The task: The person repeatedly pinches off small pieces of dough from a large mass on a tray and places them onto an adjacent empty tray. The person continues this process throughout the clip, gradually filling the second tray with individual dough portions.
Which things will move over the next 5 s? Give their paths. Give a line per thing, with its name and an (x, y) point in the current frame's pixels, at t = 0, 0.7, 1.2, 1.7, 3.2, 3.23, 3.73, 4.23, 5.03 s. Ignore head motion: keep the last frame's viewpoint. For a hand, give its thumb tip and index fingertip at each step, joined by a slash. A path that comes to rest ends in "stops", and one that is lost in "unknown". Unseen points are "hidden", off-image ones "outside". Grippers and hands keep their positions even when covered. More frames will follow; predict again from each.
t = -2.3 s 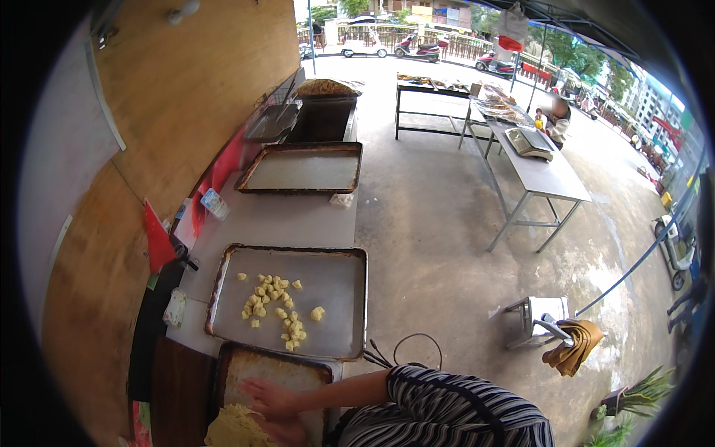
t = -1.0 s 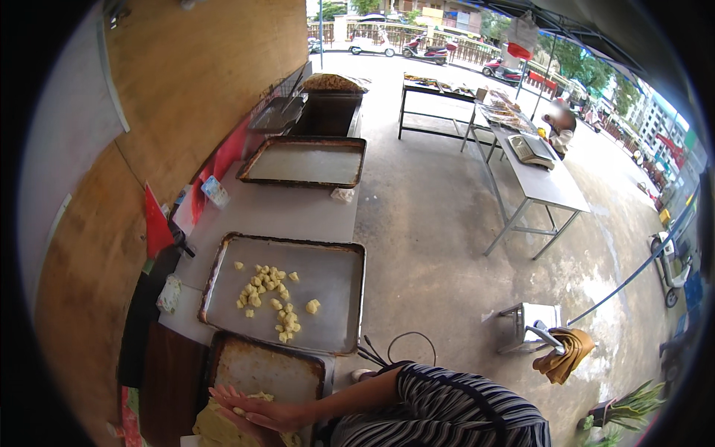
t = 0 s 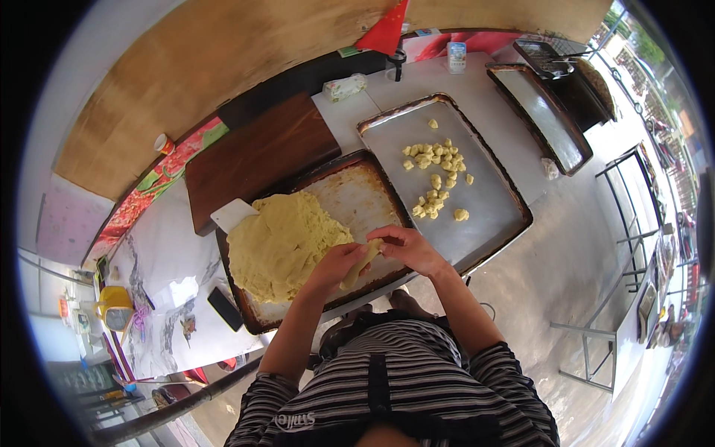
rolled strip of yellow dough: (360, 264) (356, 271) (356, 272) (358, 270) (358, 245) (358, 245) (371, 253) hidden hidden
left hand: (365, 247)/(372, 256) (363, 250)/(371, 257) (359, 249)/(371, 242) (360, 254)/(369, 259) (351, 239)/(357, 238) (352, 239)/(357, 238) (363, 248)/(363, 251) (295, 251)/(296, 249) (312, 252)/(296, 248)
right hand: (379, 249)/(370, 235) (379, 253)/(378, 242) (374, 254)/(372, 243) (368, 259)/(363, 247) (381, 237)/(377, 237) (381, 237)/(377, 236) (372, 248)/(368, 244) (413, 202)/(406, 200) (301, 208)/(305, 205)

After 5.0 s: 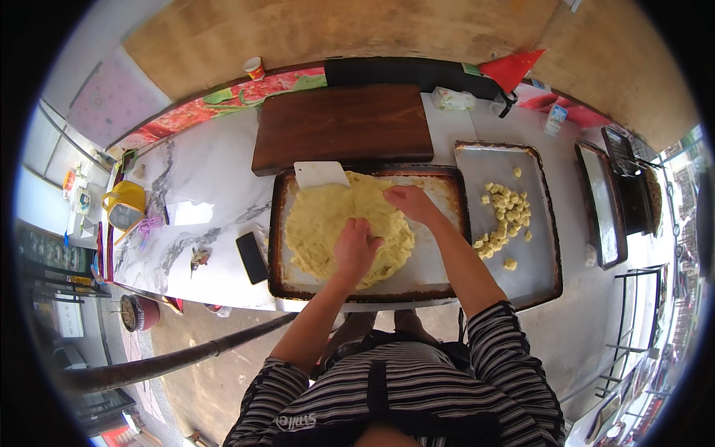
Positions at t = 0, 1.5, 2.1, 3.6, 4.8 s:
rolled strip of yellow dough: hidden hidden (412, 253) (425, 229) (433, 266)
left hand: (379, 243)/(367, 233) (393, 248)/(404, 260) (403, 231)/(414, 242) (413, 220)/(418, 195) (447, 244)/(449, 258)
right hand: (385, 196)/(386, 194) (434, 230)/(439, 224) (421, 258)/(426, 241) (449, 239)/(435, 209) (460, 265)/(461, 238)

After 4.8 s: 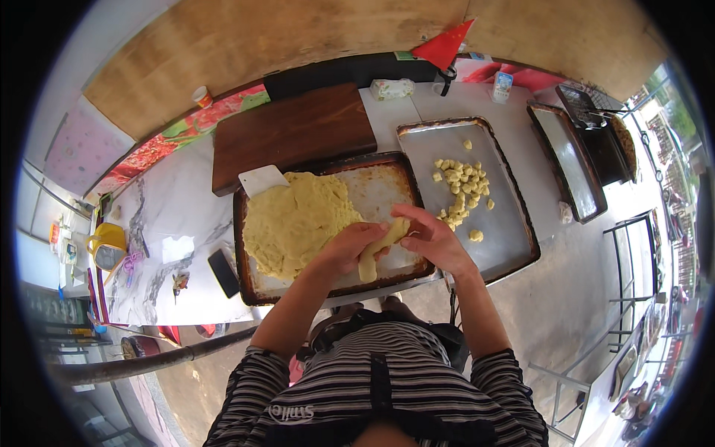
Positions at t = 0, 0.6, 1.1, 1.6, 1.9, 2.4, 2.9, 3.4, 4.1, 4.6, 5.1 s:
rolled strip of yellow dough: (377, 246) (376, 262) (377, 262) (381, 266) (379, 260) (380, 266) (379, 264) (380, 262) (388, 264) (383, 248) (377, 244)
left hand: (386, 221)/(394, 236) (392, 240)/(394, 251) (391, 241)/(405, 237) (394, 247)/(399, 251) (387, 238)/(393, 246) (393, 248)/(404, 242) (394, 251)/(396, 256) (385, 234)/(396, 245) (395, 239)/(405, 229) (385, 234)/(394, 242) (381, 229)/(387, 227)
right hand: (402, 239)/(398, 213) (403, 248)/(402, 236) (403, 248)/(404, 237) (396, 250)/(395, 237) (406, 240)/(406, 233) (402, 248)/(401, 235) (397, 253)/(394, 238) (399, 243)/(397, 235) (404, 256)/(397, 245) (411, 247)/(411, 231) (409, 241)/(410, 236)

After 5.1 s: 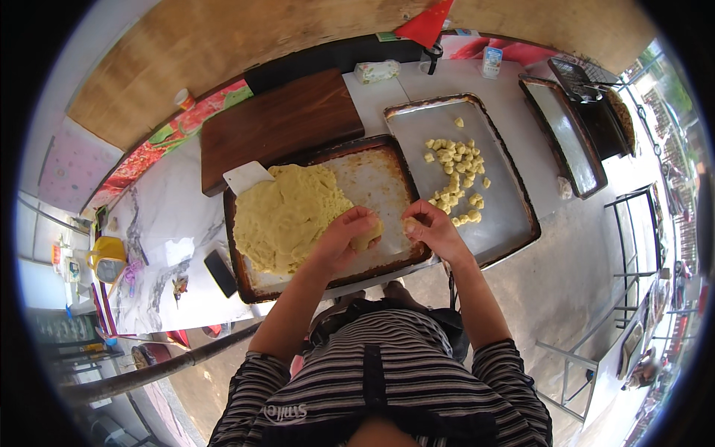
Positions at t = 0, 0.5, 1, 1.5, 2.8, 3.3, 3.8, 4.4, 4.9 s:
rolled strip of yellow dough: (368, 234) (381, 234) (389, 222) (385, 217) hidden hidden hidden hidden hidden
left hand: (370, 218)/(377, 215) (379, 223)/(381, 223) (379, 220)/(382, 219) (379, 216)/(382, 212) (354, 212)/(359, 216) (358, 216)/(359, 218) (363, 213)/(367, 216) (368, 219)/(373, 219) (355, 216)/(359, 218)
right hand: (400, 228)/(401, 223) (391, 232)/(389, 221) (391, 230)/(389, 211) (405, 219)/(400, 213) (387, 223)/(384, 231) (380, 228)/(375, 232) (372, 234)/(367, 237) (371, 233)/(366, 237) (363, 242)/(361, 251)

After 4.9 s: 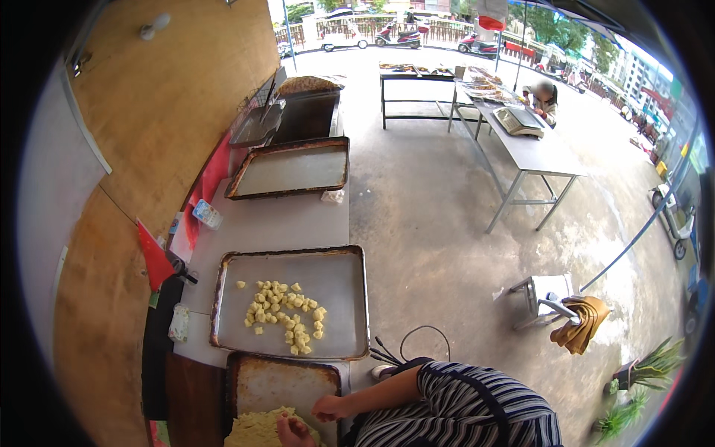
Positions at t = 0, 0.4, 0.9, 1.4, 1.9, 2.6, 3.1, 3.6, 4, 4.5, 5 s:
left hand: (281, 417)/(284, 414) (283, 413)/(288, 413) (282, 417)/(279, 411) (291, 425)/(284, 423) outside outside outside (243, 428)/(254, 416) (255, 424)/(261, 400) (252, 416)/(253, 396) (246, 407)/(249, 391)
right hand: (310, 414)/(318, 418) (310, 412)/(319, 419) (310, 415)/(317, 420) (310, 402)/(306, 406) outside outside (277, 414)/(278, 413) (265, 430)/(265, 431) (259, 415)/(255, 411) (256, 431)/(244, 414) (250, 421)/(239, 405)

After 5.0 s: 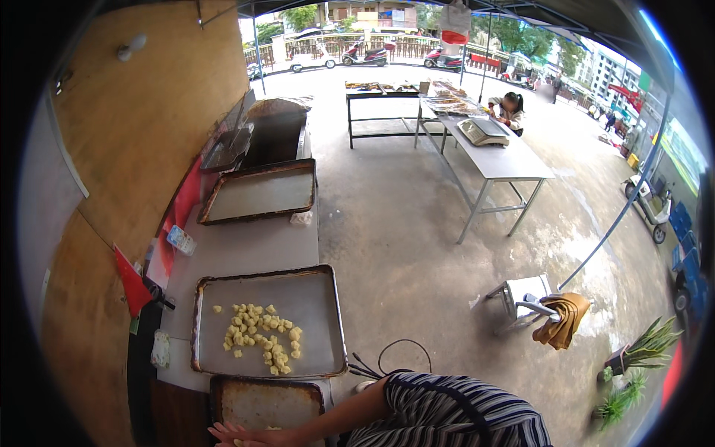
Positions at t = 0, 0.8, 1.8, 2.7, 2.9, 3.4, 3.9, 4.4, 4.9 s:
rolled strip of yellow dough: (239, 443) (277, 431) (284, 439) (286, 437) (278, 434) (278, 432) (279, 422) hidden hidden
left hand: (233, 429)/(234, 413) (268, 425)/(281, 422) (267, 431)/(274, 420) (273, 429)/(284, 427) (268, 432)/(273, 426) (269, 431)/(270, 425) (275, 430)/(277, 429) outside outside
right hand: (238, 441)/(225, 426) (274, 422)/(262, 417) (276, 430)/(268, 424) (278, 426)/(274, 423) (271, 417)/(275, 414) (276, 419)/(269, 415) (278, 424)/(275, 422) (281, 355)/(280, 361) (235, 443)/(243, 438)

